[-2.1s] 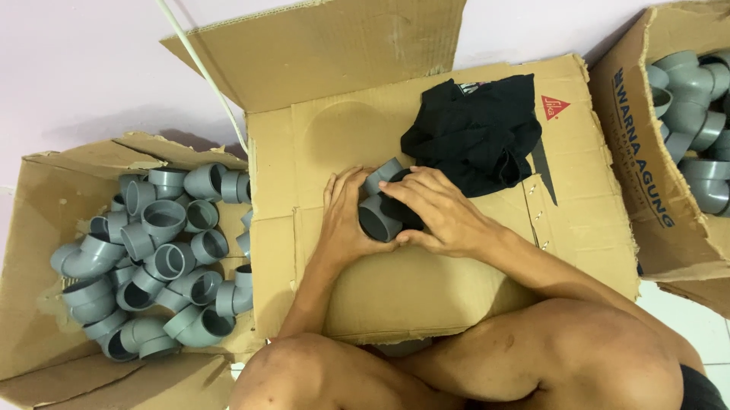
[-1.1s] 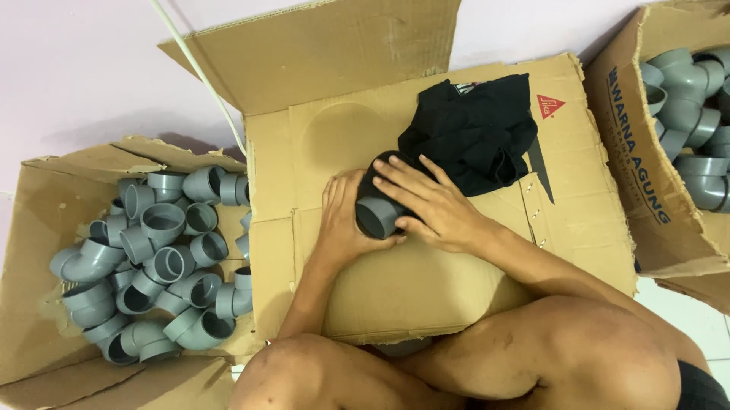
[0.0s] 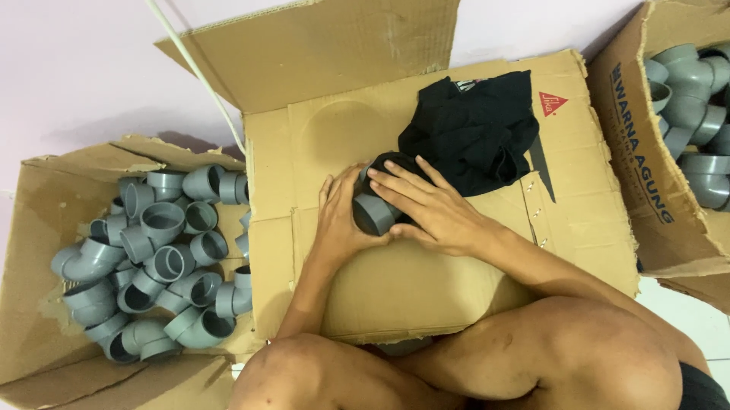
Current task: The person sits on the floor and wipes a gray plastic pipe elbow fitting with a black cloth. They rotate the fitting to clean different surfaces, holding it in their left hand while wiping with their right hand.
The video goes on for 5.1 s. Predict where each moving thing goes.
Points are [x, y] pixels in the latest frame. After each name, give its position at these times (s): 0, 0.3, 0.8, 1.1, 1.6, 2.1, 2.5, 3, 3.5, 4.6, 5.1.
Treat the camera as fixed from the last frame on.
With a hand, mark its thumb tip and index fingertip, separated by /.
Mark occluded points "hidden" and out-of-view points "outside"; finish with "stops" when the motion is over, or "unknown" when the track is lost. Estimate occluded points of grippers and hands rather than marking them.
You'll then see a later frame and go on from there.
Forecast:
gray plastic pipe elbow fitting: [378, 200] [382, 196] [376, 188] [374, 187] [377, 184] [383, 182] [380, 185] [386, 178] [384, 168] [375, 174] [370, 171]
black cloth: [468, 137] [467, 135] [472, 139] [469, 149] [471, 154] [471, 151] [471, 151] [473, 143] [474, 126] [466, 132] [470, 131]
left hand: [401, 235]/[368, 167] [403, 240]/[370, 166] [397, 231]/[359, 165] [401, 230]/[360, 162] [406, 228]/[365, 154] [405, 226]/[365, 153] [404, 227]/[364, 156] [403, 225]/[377, 150] [405, 212]/[370, 139] [396, 221]/[355, 151] [393, 218]/[355, 152]
right hand: [387, 230]/[371, 186] [404, 192]/[393, 153] [404, 200]/[385, 168] [397, 223]/[381, 193] [393, 210]/[381, 184] [397, 187]/[388, 177] [391, 187]/[386, 179] [393, 186]/[387, 171] [410, 194]/[392, 162] [407, 210]/[391, 175] [403, 219]/[385, 181]

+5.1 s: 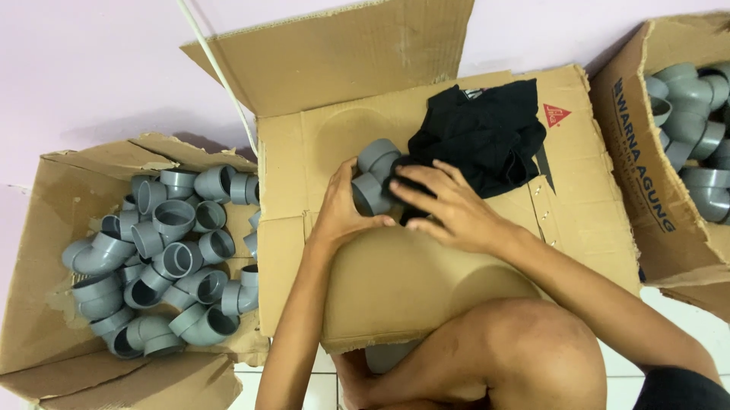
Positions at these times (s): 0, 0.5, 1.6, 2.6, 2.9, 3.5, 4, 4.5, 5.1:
gray plastic pipe elbow fitting: [376, 178] [373, 173] [387, 189] [384, 183] [378, 175] [368, 166] [374, 174] [389, 187] [390, 189]
left hand: [398, 224]/[362, 160] [392, 213]/[359, 158] [406, 237]/[382, 160] [404, 231]/[371, 155] [400, 224]/[358, 161] [385, 203]/[352, 163] [399, 217]/[356, 161] [407, 236]/[378, 164] [408, 235]/[381, 163]
right hand: [407, 224]/[391, 187] [404, 220]/[394, 174] [419, 206]/[395, 185] [421, 200]/[403, 170] [419, 200]/[400, 167] [413, 213]/[382, 193] [423, 204]/[394, 182] [418, 210]/[390, 185] [414, 212]/[391, 184]

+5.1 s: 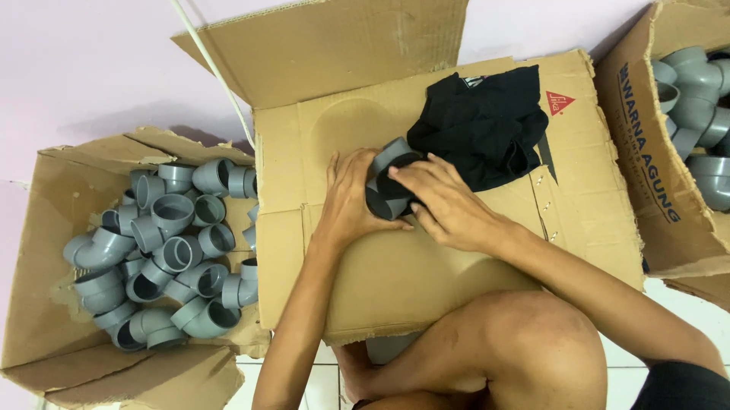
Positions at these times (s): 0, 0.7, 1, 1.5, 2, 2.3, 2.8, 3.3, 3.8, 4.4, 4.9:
gray plastic pipe elbow fitting: [390, 180] [390, 183] [392, 186] [391, 185] [388, 179] [384, 178] [369, 161] [371, 163] [389, 177] [380, 170] [382, 166]
left hand: [409, 227]/[381, 154] [413, 229]/[384, 152] [413, 232]/[386, 155] [411, 229]/[382, 154] [410, 224]/[373, 154] [409, 224]/[370, 153] [395, 201]/[353, 156] [398, 209]/[355, 155] [410, 226]/[379, 153] [406, 217]/[364, 154] [400, 213]/[363, 154]
right hand: [414, 203]/[391, 175] [406, 211]/[392, 171] [409, 201]/[402, 151] [412, 198]/[404, 148] [409, 204]/[401, 165] [404, 214]/[391, 176] [402, 233]/[384, 185] [398, 234]/[383, 182] [400, 224]/[388, 176] [411, 216]/[394, 183] [396, 246]/[377, 208]

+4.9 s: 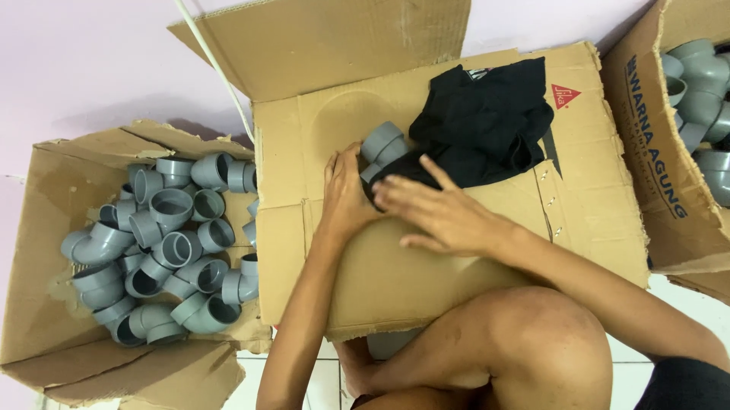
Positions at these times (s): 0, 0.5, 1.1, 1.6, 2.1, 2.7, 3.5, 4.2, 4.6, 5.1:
gray plastic pipe elbow fitting: [384, 162] [384, 164] [377, 159] [368, 156] [374, 163] [393, 178] [392, 179] [369, 158] [365, 157] [390, 184]
left hand: [402, 209]/[365, 149] [406, 212]/[369, 149] [404, 208]/[357, 148] [397, 204]/[351, 149] [401, 214]/[359, 153] [415, 228]/[382, 155] [413, 227]/[381, 155] [389, 203]/[355, 149] [383, 200]/[354, 149] [413, 231]/[380, 158]
right hand: [399, 243]/[379, 204] [394, 231]/[381, 185] [410, 209]/[399, 157] [394, 237]/[376, 190] [402, 224]/[387, 176] [401, 213]/[391, 172] [401, 214]/[395, 171] [398, 246]/[383, 190] [391, 249]/[376, 195] [400, 239]/[393, 174]

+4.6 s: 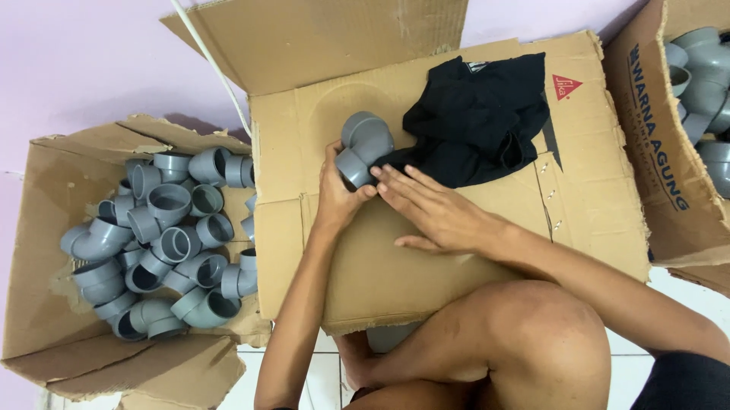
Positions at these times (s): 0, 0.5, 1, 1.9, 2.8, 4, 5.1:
gray plastic pipe elbow fitting: [364, 149] [389, 176] [389, 175] [389, 174] [388, 178] [386, 167] [367, 152]
left hand: [382, 192]/[352, 141] [412, 224]/[379, 150] [409, 224]/[379, 149] [409, 220]/[379, 146] [410, 221]/[383, 144] [406, 213]/[372, 142] [395, 192]/[351, 143]
right hand: [390, 241]/[375, 187] [399, 232]/[391, 166] [405, 219]/[393, 163] [403, 206]/[394, 155] [399, 211]/[384, 161] [404, 196]/[399, 155] [399, 207]/[386, 162]

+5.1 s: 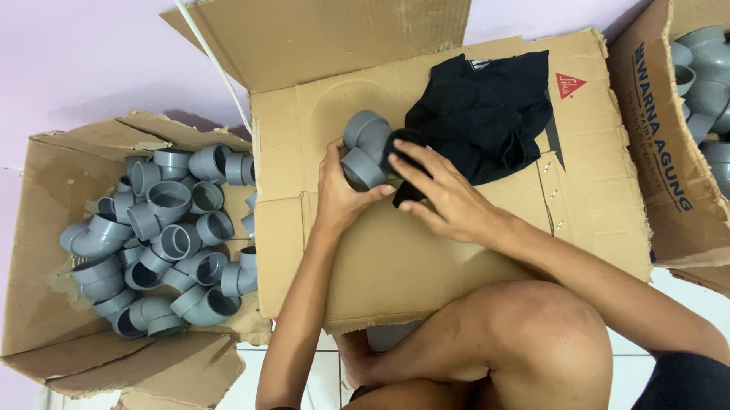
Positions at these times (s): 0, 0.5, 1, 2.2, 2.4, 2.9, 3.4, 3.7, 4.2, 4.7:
gray plastic pipe elbow fitting: [367, 149] [386, 166] [385, 166] [371, 154] [375, 156] [374, 155] [386, 160] [388, 160] [382, 154] [365, 145]
left hand: [396, 190]/[352, 140] [411, 218]/[371, 146] [407, 215]/[370, 145] [400, 202]/[354, 139] [402, 205]/[358, 142] [405, 206]/[357, 142] [406, 202]/[371, 143] [407, 202]/[372, 143] [406, 208]/[363, 133] [389, 182]/[341, 129]
right hand: [399, 205]/[387, 159] [393, 211]/[382, 169] [393, 215]/[381, 165] [405, 211]/[392, 160] [406, 198]/[396, 143] [403, 221]/[383, 171] [394, 233]/[376, 190] [391, 224]/[376, 178] [390, 213]/[378, 166] [391, 222]/[376, 178]

